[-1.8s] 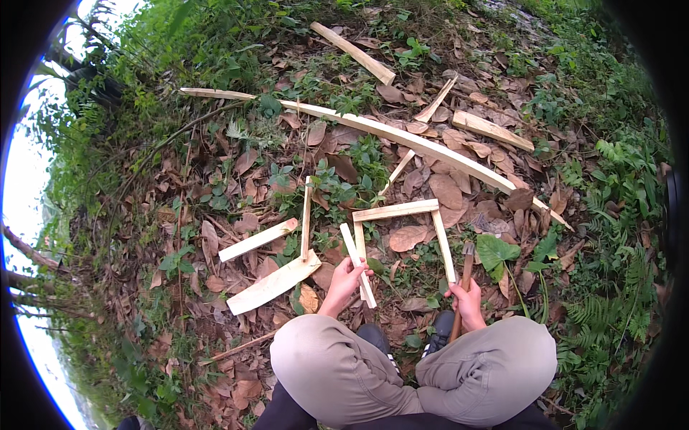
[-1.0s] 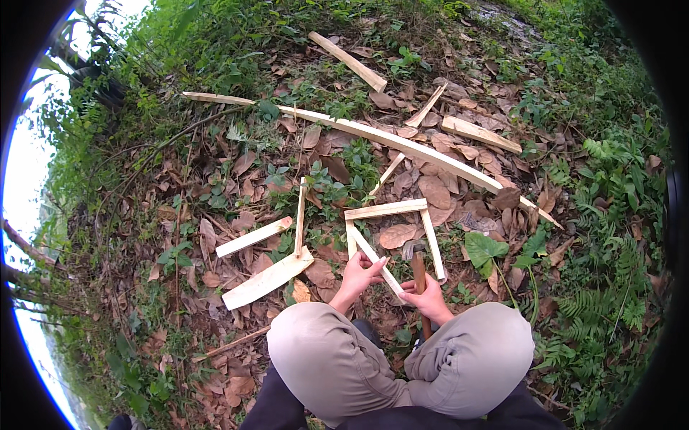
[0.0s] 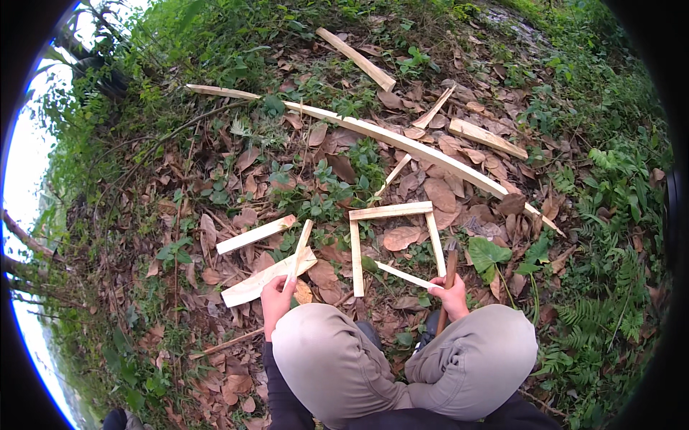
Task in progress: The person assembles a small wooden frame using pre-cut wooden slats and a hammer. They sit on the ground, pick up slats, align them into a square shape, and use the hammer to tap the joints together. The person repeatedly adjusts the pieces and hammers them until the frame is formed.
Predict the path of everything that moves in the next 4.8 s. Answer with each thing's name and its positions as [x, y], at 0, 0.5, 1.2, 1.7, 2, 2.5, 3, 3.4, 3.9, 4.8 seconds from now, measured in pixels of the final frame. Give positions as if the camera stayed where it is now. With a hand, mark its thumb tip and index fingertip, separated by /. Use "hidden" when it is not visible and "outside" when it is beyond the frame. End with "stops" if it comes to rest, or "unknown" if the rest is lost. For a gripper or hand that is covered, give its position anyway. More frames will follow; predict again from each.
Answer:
hammer with wooden handle: [449, 282] [462, 270] [462, 272] [489, 276] [486, 276] [483, 275] [492, 281] [497, 282] [512, 278] [498, 285]
U-shaped wooden frame: [391, 211] [391, 211] [391, 211] [391, 211] [391, 211] [402, 208] [393, 199] [403, 190] [407, 223] [384, 234]
thin pale wooden slat: [408, 276] [420, 265] [425, 272] [439, 275] [436, 273] [427, 271] [439, 262] [447, 255] [457, 259] [442, 272]
thin pale wooden slat: [298, 255] [307, 279] [321, 256] [391, 283] stops
left hand: [295, 279]/[291, 278] [301, 274]/[295, 270] [339, 263]/[331, 256] [362, 216]/[344, 219] [370, 217]/[347, 215] [375, 222]/[354, 209] [373, 204]/[363, 194] [397, 205]/[377, 184] [404, 263]/[385, 241] [393, 276]/[385, 248]
right hand: [431, 288]/[443, 279] [440, 266]/[458, 262] [439, 275]/[452, 263] [468, 274]/[482, 269] [468, 269]/[479, 268] [467, 268]/[473, 271] [479, 278]/[489, 275] [485, 275]/[494, 273] [501, 268]/[513, 267] [493, 267]/[501, 269]

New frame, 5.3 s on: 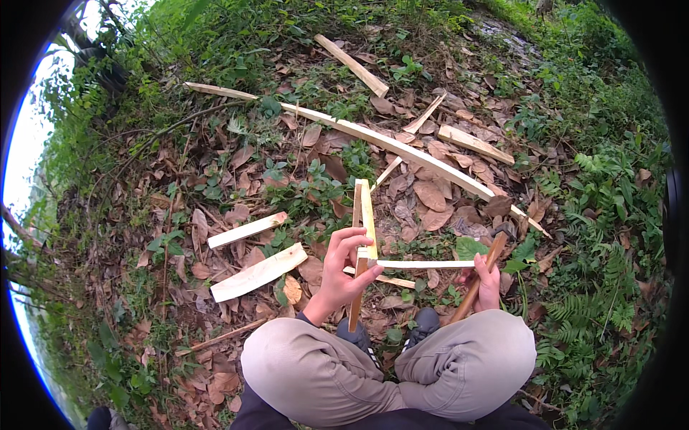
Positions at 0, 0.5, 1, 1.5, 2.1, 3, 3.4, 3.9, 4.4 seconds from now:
hammer with wooden handle: [482, 274] [482, 276] [493, 276] [483, 274] [483, 265] [465, 242] [408, 258] [402, 279] [391, 268]
U-shaped wooden frame: [367, 218] [368, 220] [339, 234] [324, 228] [351, 247] [361, 246] stops
thin pale wooden slat: [427, 264] [429, 266] [442, 254] [423, 263] [427, 246] [411, 209] [382, 218] [383, 256] [371, 241]
left hand: [381, 267]/[371, 240] [381, 272]/[367, 246] [324, 235]/[326, 214] [325, 211]/[307, 192] [358, 214]/[352, 191] [372, 212]/[352, 193] [373, 214]/[360, 195] [355, 210]/[350, 198] [372, 225]/[362, 213]
right hand: [478, 257]/[482, 262] [476, 258]/[483, 261] [492, 254]/[497, 258] [476, 258]/[483, 259] [479, 245]/[488, 246] [457, 225]/[468, 224] [386, 258]/[403, 243] [379, 296]/[395, 273] [366, 283]/[378, 254]

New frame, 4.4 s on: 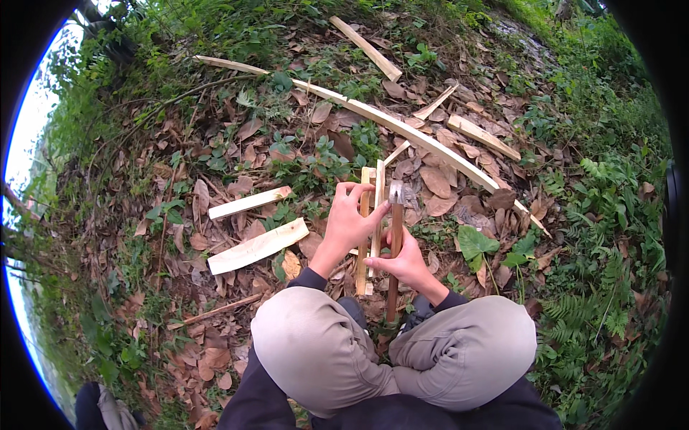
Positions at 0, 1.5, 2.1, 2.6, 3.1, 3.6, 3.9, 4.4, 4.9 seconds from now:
hammer with wooden handle: [395, 247] [447, 207] [444, 212] stops
U-shaped wooden frame: [364, 226] [431, 187] stops
thin pale wooden slat: [377, 218] [381, 156] [361, 176] stops
left hand: [379, 202]/[370, 190] [379, 169]/[364, 157] [360, 190]/[346, 179] [360, 189]/[345, 184] stops
right hand: [369, 260]/[383, 233] [429, 202]/[429, 190] [428, 200]/[424, 201] stops

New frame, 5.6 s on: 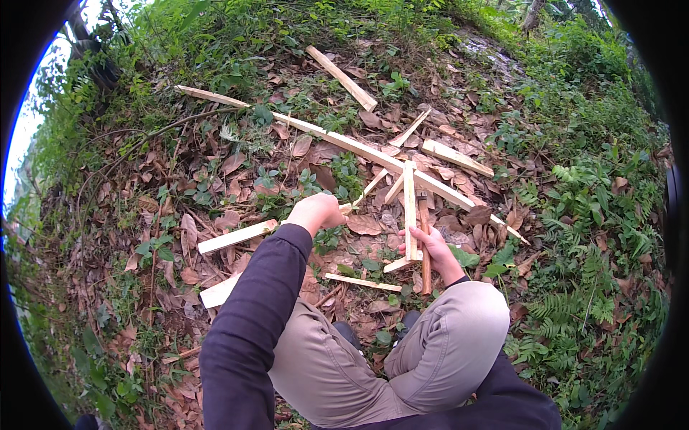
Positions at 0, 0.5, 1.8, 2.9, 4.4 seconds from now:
hammer with wooden handle: [425, 239] [424, 239] [425, 240] [422, 235] [433, 218]
thin pale wooden slat: [344, 209] [343, 209] [344, 209] [338, 210] [313, 217]
left hand: [345, 221]/[328, 217] [343, 222]/[327, 218] [346, 223]/[327, 217] [343, 222]/[325, 220] [309, 225]/[302, 226]

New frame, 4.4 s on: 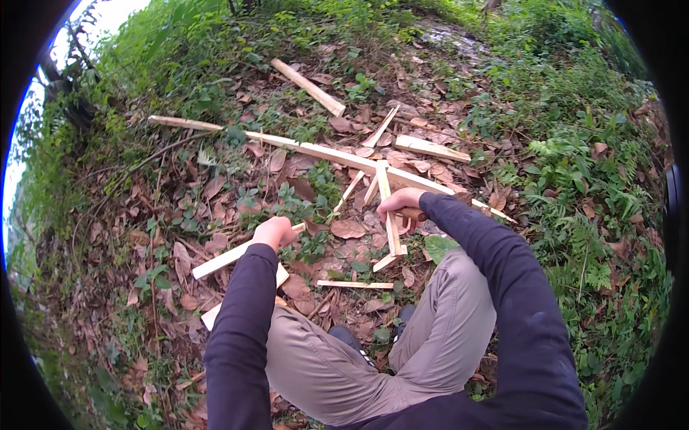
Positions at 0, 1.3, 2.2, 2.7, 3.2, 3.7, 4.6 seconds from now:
hammer with wooden handle: [411, 213] [439, 218] [421, 214] [397, 245] [430, 234] [397, 226] [407, 280]
U-shaped wooden frame: [388, 210] [400, 240] [400, 240] [406, 224] [406, 205] [357, 229] [339, 236]
thin pale wooden slat: [296, 229] [311, 247] stops
thicker wooden slat with reddish end: [227, 258] [226, 258] [278, 290] [333, 314] [331, 317] [309, 308] [312, 304]
left hand: [292, 238]/[286, 239] [226, 270]/[222, 257] [294, 315]/[281, 312] [338, 342]/[326, 335] [338, 346]/[327, 342] [307, 322]/[291, 312] [316, 303]/[316, 309]
right hand: [387, 217]/[388, 219] [436, 229]/[440, 229] [423, 225]/[430, 219] [394, 256]/[403, 250] [427, 245]/[434, 232] [397, 240]/[399, 224] [392, 282]/[397, 281]

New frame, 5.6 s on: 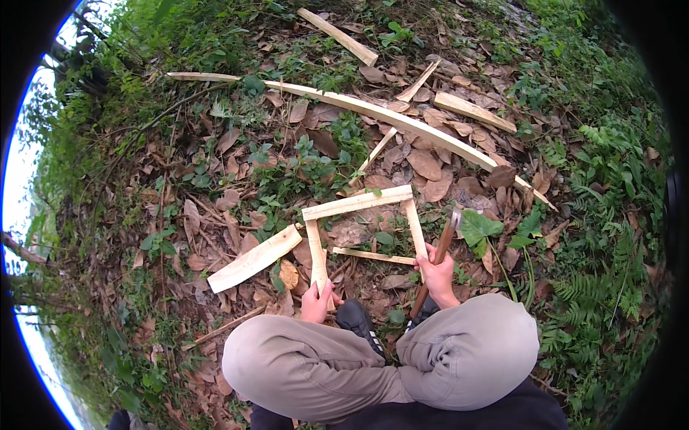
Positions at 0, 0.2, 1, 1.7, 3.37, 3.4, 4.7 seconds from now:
hammer with wooden handle: [439, 258] [440, 259] [455, 250] [466, 256] [494, 160] [492, 160] [462, 134]
U-shaped wooden frame: [357, 202] [352, 208] [366, 208] [370, 181] [383, 163] stops
left hand: [329, 281]/[329, 285] [314, 255]/[306, 249] [347, 225]/[336, 208] [379, 184]/[377, 186] [399, 176]/[391, 171] stops
right hand: [420, 256]/[428, 256] [421, 256]/[436, 256] [431, 249]/[450, 250] [448, 250]/[458, 256] [484, 174]/[497, 177] [482, 173]/[496, 177] [450, 142]/[453, 132]

